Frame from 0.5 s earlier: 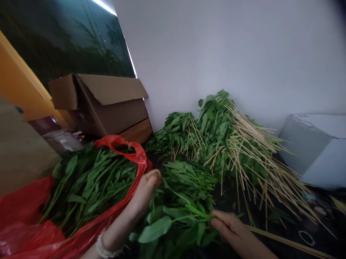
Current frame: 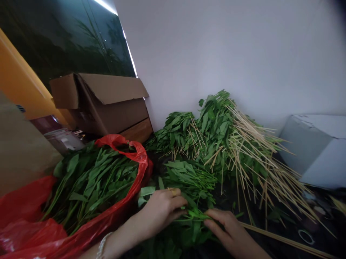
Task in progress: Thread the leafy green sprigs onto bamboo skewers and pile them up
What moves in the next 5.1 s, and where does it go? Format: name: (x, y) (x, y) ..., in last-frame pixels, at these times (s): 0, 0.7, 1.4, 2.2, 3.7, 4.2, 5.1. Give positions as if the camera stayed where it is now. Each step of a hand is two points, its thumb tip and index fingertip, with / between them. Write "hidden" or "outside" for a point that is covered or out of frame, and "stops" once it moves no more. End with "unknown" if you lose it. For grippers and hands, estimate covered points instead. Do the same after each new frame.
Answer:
leafy green stalk: (195, 214) (195, 210) (196, 208) (197, 210) (204, 213) (201, 216) (196, 206)
bunch of plucked green sprigs: (151, 196) (157, 195) (161, 193) (160, 191) (163, 193) (162, 191) (170, 191)
left hand: (186, 212)/(186, 210) (178, 202)/(178, 206) (186, 198)/(187, 201) (187, 209)/(187, 213) (199, 212)/(200, 209) (193, 220)/(193, 211) (184, 181)/(184, 183)
right hand: (204, 220)/(203, 226) (206, 218)/(206, 228) (205, 216)/(201, 218) (205, 216)/(202, 223) (206, 209)/(207, 227) (207, 212)/(209, 233) (205, 217)/(210, 226)

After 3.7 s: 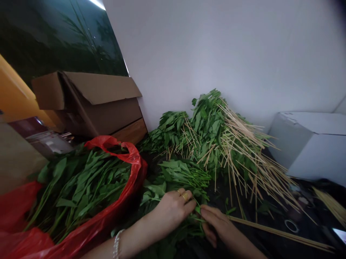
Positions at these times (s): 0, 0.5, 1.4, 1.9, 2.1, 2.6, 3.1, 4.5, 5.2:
leafy green stalk: (197, 211) (195, 214) (189, 205) (193, 209) (197, 210) hidden hidden hidden hidden
bunch of plucked green sprigs: (156, 194) (156, 192) (162, 191) (159, 195) (158, 197) (158, 171) (180, 174) hidden hidden
left hand: (193, 210)/(194, 207) (187, 219)/(186, 210) (176, 181)/(177, 183) (188, 210)/(194, 210) (187, 213)/(190, 214) (163, 149)/(167, 144) (203, 184)/(200, 162) (152, 189)/(150, 192) (162, 195)/(165, 193)
right hand: (199, 207)/(200, 225) (200, 210)/(203, 231) (198, 215)/(203, 223) (200, 215)/(195, 221) (206, 211)/(203, 218) (211, 202)/(209, 210) (212, 202)/(207, 205) (207, 202)/(206, 208) (208, 203)/(208, 214)

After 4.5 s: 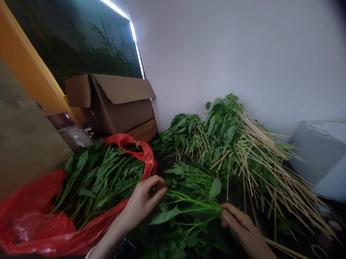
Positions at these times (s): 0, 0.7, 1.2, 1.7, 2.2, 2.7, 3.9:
leafy green stalk: (195, 203) (198, 204) (196, 207) (191, 200) (201, 198) (200, 200) (198, 202)
bunch of plucked green sprigs: hidden hidden hidden hidden hidden (152, 190) outside
left hand: (166, 188)/(164, 192) (175, 196)/(178, 195) (172, 195)/(177, 197) (170, 179)/(170, 186) (180, 188)/(182, 189) (156, 169)/(157, 175) (99, 208)/(101, 203)
right hand: (221, 210)/(219, 216) (223, 211)/(221, 222) (218, 215)/(215, 217) (212, 212)/(211, 225) (226, 209)/(222, 215) (225, 210)/(223, 219) (222, 214)/(223, 221)

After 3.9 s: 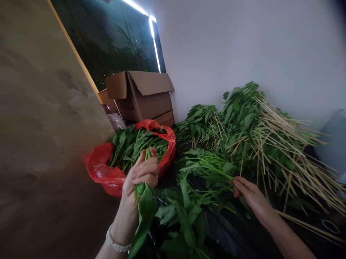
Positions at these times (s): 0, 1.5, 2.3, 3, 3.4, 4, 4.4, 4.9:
leafy green stalk: (211, 171) (206, 176) (209, 178) (207, 177) (208, 180) (210, 183) (209, 180) (211, 182)
bunch of plucked green sprigs: (144, 200) (173, 204) (182, 194) (177, 174) (179, 174) (178, 171) (177, 172) (176, 175)
left hand: (146, 155)/(148, 151) (198, 219)/(205, 225) (196, 170)/(197, 169) (181, 152)/(184, 156) (195, 172)/(198, 170) (197, 180)/(195, 180) (185, 152)/(188, 157) (202, 181)/(206, 180)
right hand: (232, 178)/(232, 187) (225, 182)/(225, 188) (223, 182)/(224, 191) (224, 183)/(222, 188) (223, 185)/(218, 184) (220, 186)/(218, 191) (223, 184)/(218, 185) (222, 186)/(215, 183)

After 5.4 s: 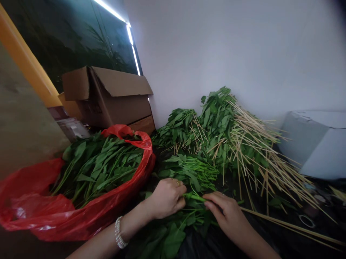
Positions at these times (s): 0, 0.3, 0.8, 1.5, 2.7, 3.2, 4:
leafy green stalk: (195, 196) (197, 193) (201, 195) (200, 192) (204, 192) (222, 184) (216, 184)
bunch of plucked green sprigs: (154, 194) (162, 194) (157, 191) (167, 194) (171, 192) (169, 155) (190, 173)
left hand: (183, 198)/(181, 201) (171, 168)/(168, 175) (194, 194)/(195, 195) (177, 175)/(178, 181) (197, 191)/(196, 196) (178, 135)/(182, 134) (202, 159)/(210, 161)
right hand: (206, 200)/(200, 201) (210, 196)/(206, 201) (209, 198)/(205, 203) (209, 198)/(207, 206) (210, 195)/(208, 205) (226, 182)/(218, 183) (220, 185)/(212, 177)

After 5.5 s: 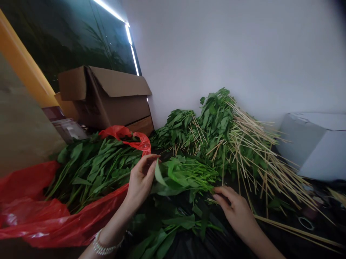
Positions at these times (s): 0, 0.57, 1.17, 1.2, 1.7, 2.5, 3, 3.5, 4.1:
leafy green stalk: (185, 180) (192, 176) (193, 187) (193, 187) (191, 179) (196, 191) (195, 192) (200, 196) (201, 196)
left hand: (158, 162)/(160, 158) (181, 182)/(187, 178) (186, 187)/(190, 186) (187, 187)/(189, 186) outside (193, 191)/(194, 192) (180, 181)/(182, 185) (195, 195)/(193, 195) (177, 173)/(179, 178)
right hand: (215, 194)/(211, 195) (213, 198)/(208, 202) (209, 202)/(205, 209) (209, 203)/(205, 210) (210, 199)/(205, 201) (208, 203)/(205, 212) (208, 202)/(209, 214) (213, 202)/(203, 201) (214, 202)/(207, 208)

